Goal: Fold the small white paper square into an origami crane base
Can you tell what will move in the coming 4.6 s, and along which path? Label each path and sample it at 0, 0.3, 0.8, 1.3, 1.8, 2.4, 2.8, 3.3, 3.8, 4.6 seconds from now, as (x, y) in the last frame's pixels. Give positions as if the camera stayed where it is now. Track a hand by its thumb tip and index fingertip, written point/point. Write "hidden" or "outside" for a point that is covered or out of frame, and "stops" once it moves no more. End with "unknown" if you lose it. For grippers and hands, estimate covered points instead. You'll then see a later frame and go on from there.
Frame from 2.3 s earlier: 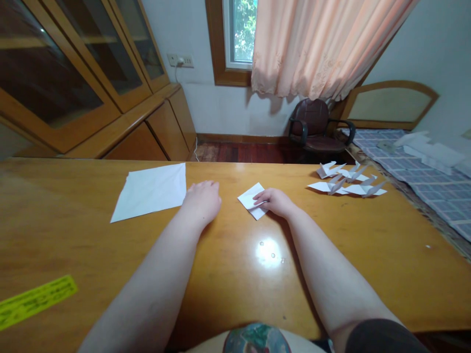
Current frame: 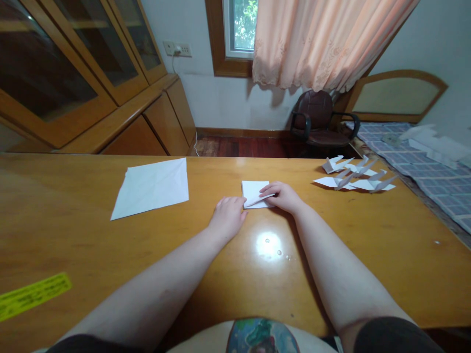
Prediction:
left hand: (245, 211)/(246, 202) (247, 210)/(246, 205) (245, 208)/(247, 207) (239, 210)/(247, 209) (241, 211)/(245, 214) (241, 212)/(247, 208) (241, 212)/(247, 209) (245, 217)/(251, 211) (244, 217)/(248, 214) (240, 212)/(249, 208)
right hand: (267, 199)/(260, 198) (267, 199)/(259, 198) (263, 202)/(258, 200) (263, 204)/(259, 203) (263, 204)/(260, 203) (261, 200)/(262, 201) (261, 196)/(269, 200) (262, 195)/(268, 198) stops

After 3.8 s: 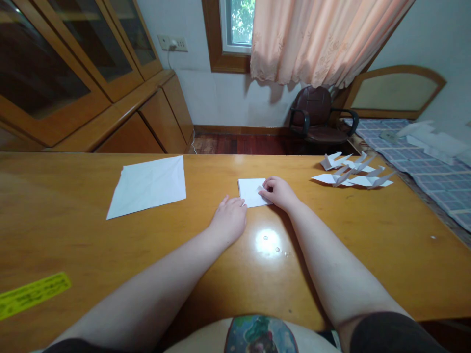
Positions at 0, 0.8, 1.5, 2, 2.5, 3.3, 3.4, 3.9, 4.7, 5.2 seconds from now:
right hand: (260, 192)/(266, 194) (260, 192)/(266, 193) (256, 199)/(255, 183) (255, 199)/(257, 196) (255, 199)/(257, 192) (259, 190)/(260, 190) (259, 189)/(261, 190) (261, 188)/(265, 189) (268, 186)/(267, 185) (263, 192)/(258, 194)

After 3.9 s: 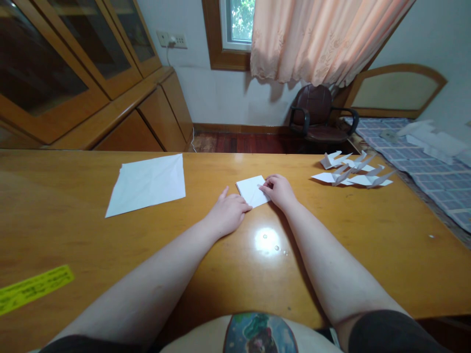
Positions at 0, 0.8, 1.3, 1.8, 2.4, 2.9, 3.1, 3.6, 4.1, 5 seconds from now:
left hand: (243, 212)/(253, 213) (243, 212)/(251, 214) (240, 209)/(248, 210) (240, 208)/(248, 208) (240, 209)/(248, 209) (241, 209)/(249, 209) (242, 207)/(250, 206) (243, 207)/(248, 208) (243, 206)/(250, 203) (243, 206)/(250, 206)
right hand: (261, 187)/(264, 188) (267, 185)/(266, 184) (262, 191)/(257, 192) (252, 206)/(250, 198) (250, 207)/(249, 204) (251, 207)/(249, 204) (253, 206)/(247, 202) (250, 207)/(250, 204) stops

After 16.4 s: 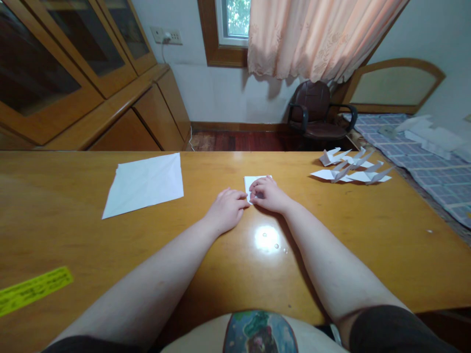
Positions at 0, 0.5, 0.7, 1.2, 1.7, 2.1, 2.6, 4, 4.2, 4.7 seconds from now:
right hand: (251, 200)/(253, 201) (251, 201)/(253, 201) (251, 200)/(253, 201) (251, 200)/(253, 201) (251, 201)/(252, 201) (250, 202)/(254, 198) (259, 196)/(260, 177) (267, 184)/(267, 175) stops

